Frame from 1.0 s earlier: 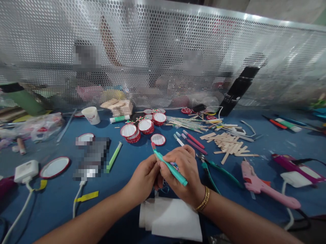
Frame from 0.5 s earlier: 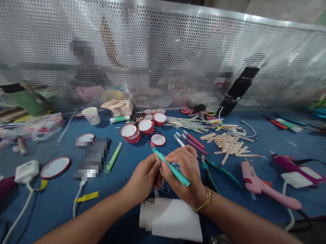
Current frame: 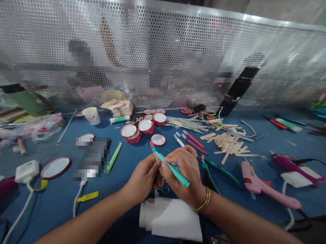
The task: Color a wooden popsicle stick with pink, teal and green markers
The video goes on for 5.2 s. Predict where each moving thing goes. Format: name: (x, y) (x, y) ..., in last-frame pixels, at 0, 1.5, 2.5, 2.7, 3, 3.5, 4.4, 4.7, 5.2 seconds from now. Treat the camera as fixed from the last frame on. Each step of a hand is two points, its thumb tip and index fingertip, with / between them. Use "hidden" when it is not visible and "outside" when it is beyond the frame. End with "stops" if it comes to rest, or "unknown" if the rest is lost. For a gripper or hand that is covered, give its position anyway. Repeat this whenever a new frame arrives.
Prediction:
teal marker: (173, 170) (177, 167) (177, 168) (177, 167) (178, 165) (175, 167) (175, 165) (173, 169) (172, 168)
right hand: (165, 162)/(167, 163) (169, 161)/(170, 161) (168, 162)/(170, 162) (168, 160)/(170, 160) (171, 158)/(172, 159) (169, 162)/(170, 164) (169, 160)/(171, 163) (167, 164)/(169, 167) (167, 163)/(169, 166)

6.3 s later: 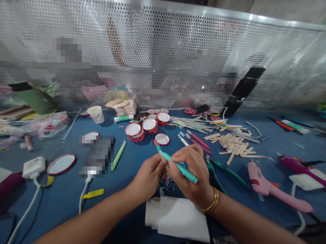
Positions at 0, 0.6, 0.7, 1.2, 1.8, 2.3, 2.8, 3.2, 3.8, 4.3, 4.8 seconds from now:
wooden popsicle stick with pink and teal tip: (162, 157) (163, 158) (162, 158) (163, 159) (163, 162) (163, 162) (169, 163) (156, 161) (157, 165) stops
teal marker: (179, 167) (179, 166) (178, 165) (181, 165) (186, 174) (186, 172) (187, 163) (183, 165) (173, 168) stops
left hand: (171, 157)/(167, 170) (171, 157)/(168, 169) (170, 157)/(169, 169) (169, 157)/(168, 170) (170, 159)/(171, 173) (169, 158)/(171, 172) (177, 159)/(173, 175) (164, 160)/(159, 174) (165, 164)/(160, 178) stops
right hand: (173, 162)/(174, 164) (172, 161)/(173, 163) (171, 160)/(174, 162) (174, 160)/(176, 162) (176, 167)/(177, 166) (176, 166)/(177, 166) (179, 158)/(180, 158) (176, 159)/(176, 159) (167, 165)/(169, 167) stops

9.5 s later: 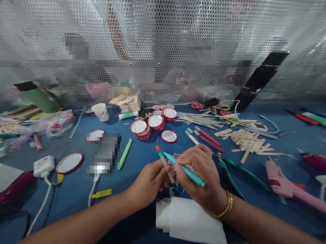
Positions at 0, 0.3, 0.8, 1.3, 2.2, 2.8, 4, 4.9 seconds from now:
wooden popsicle stick with pink and teal tip: (165, 164) (165, 164) (165, 164) (165, 164) (165, 164) (168, 166) (178, 164) (180, 162)
teal marker: (185, 170) (184, 169) (183, 172) (184, 171) (183, 173) (188, 158) (198, 155) (201, 155)
left hand: (173, 163)/(170, 179) (173, 163)/(169, 178) (173, 164)/(170, 178) (173, 164)/(170, 179) (173, 163)/(170, 178) (177, 167)/(173, 179) (109, 149)/(110, 145) (111, 142)/(107, 131)
right hand: (177, 166)/(179, 169) (177, 165)/(179, 169) (176, 168)/(179, 172) (176, 168)/(179, 170) (175, 168)/(178, 171) (175, 160)/(176, 156) (181, 160)/(186, 153) (183, 159)/(188, 151)

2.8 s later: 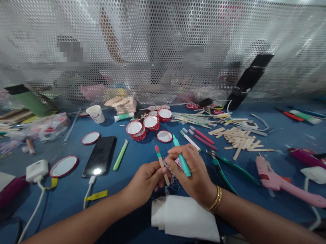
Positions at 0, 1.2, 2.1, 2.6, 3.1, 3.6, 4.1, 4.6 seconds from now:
wooden popsicle stick with pink and teal tip: (162, 165) (171, 163) (173, 161) (172, 161) (171, 160) (162, 158) stops
teal marker: (181, 157) (191, 154) (193, 153) (191, 151) (189, 151) (187, 158) (183, 163) (182, 164)
left hand: (171, 166)/(168, 179) (104, 152)/(105, 147) (106, 144)/(103, 133) (162, 179)/(162, 175) (180, 163)/(176, 176) (175, 162)/(171, 168) (173, 164)/(170, 174) (173, 163)/(169, 173)
right hand: (169, 160)/(169, 156) (174, 159)/(179, 152) (176, 158)/(180, 151) (174, 156)/(179, 149) (174, 154)/(178, 146) (182, 154)/(180, 151) (178, 160)/(180, 162) (178, 161)/(179, 163)

